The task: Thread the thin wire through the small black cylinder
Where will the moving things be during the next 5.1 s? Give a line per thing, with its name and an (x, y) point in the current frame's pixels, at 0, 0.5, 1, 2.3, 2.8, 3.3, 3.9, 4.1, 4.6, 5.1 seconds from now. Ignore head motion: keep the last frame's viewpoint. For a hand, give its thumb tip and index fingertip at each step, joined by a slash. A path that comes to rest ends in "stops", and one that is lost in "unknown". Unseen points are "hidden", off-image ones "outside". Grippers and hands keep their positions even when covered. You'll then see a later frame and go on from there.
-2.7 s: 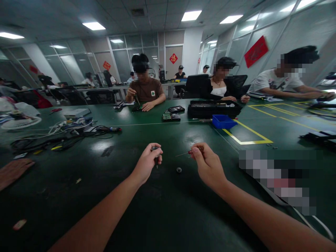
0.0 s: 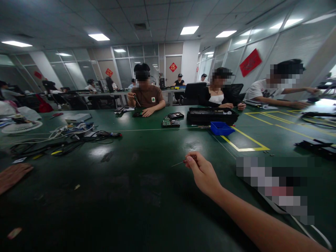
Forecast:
right hand: (188, 157)/(185, 159) (188, 158)/(184, 160) (187, 158)/(184, 160) (186, 160)/(183, 158) (184, 163)/(181, 162) (186, 157)/(183, 158) (190, 155)/(186, 157) (186, 159)/(183, 160) (185, 162)/(183, 162) (187, 159)/(184, 159)

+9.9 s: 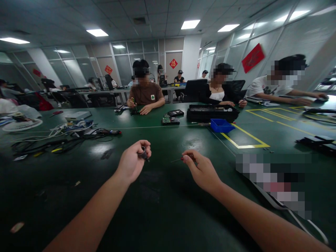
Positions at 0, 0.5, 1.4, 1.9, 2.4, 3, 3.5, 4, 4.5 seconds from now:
small black cylinder: (144, 153) (158, 161) (161, 162) (162, 162) (163, 163) (163, 164) (164, 166) (165, 168) (163, 165)
left hand: (143, 152)/(147, 146) (160, 165)/(162, 156) (166, 167)/(167, 156) (166, 167)/(168, 157) (167, 167)/(168, 157) (166, 168)/(169, 158) (168, 171)/(171, 161) (168, 172)/(171, 162) (167, 168)/(168, 160)
right hand: (184, 156)/(181, 157) (185, 158)/(182, 156) (179, 164)/(178, 160) (183, 158)/(180, 157) (182, 156)/(181, 156) (189, 150)/(185, 154) (183, 157)/(181, 159) stops

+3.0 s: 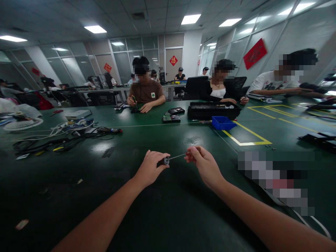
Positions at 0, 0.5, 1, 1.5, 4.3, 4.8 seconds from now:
right hand: (191, 147)/(187, 151) (185, 154)/(183, 156) stops

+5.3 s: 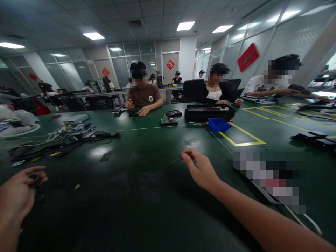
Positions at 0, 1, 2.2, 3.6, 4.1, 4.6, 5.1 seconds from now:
small black cylinder: (35, 181) (164, 163) stops
left hand: (41, 175)/(45, 168) (166, 168)/(169, 159) (166, 169)/(169, 159) (166, 167)/(169, 157) stops
right hand: (183, 154)/(181, 156) (186, 153)/(183, 155) (182, 159)/(179, 160) (185, 154)/(183, 154) (186, 153)/(184, 154) (186, 154)/(181, 156) (188, 148)/(184, 150)

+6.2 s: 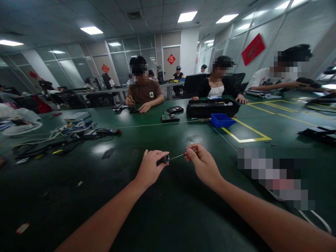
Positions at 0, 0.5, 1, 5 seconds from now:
small black cylinder: (164, 160) (164, 161) (155, 152) hidden
left hand: (166, 162)/(169, 153) (166, 164)/(169, 155) (161, 153)/(160, 147) (46, 168)/(47, 159)
right hand: (188, 149)/(186, 152) (187, 152)/(185, 153) (190, 149)/(188, 151) (181, 156)/(179, 157)

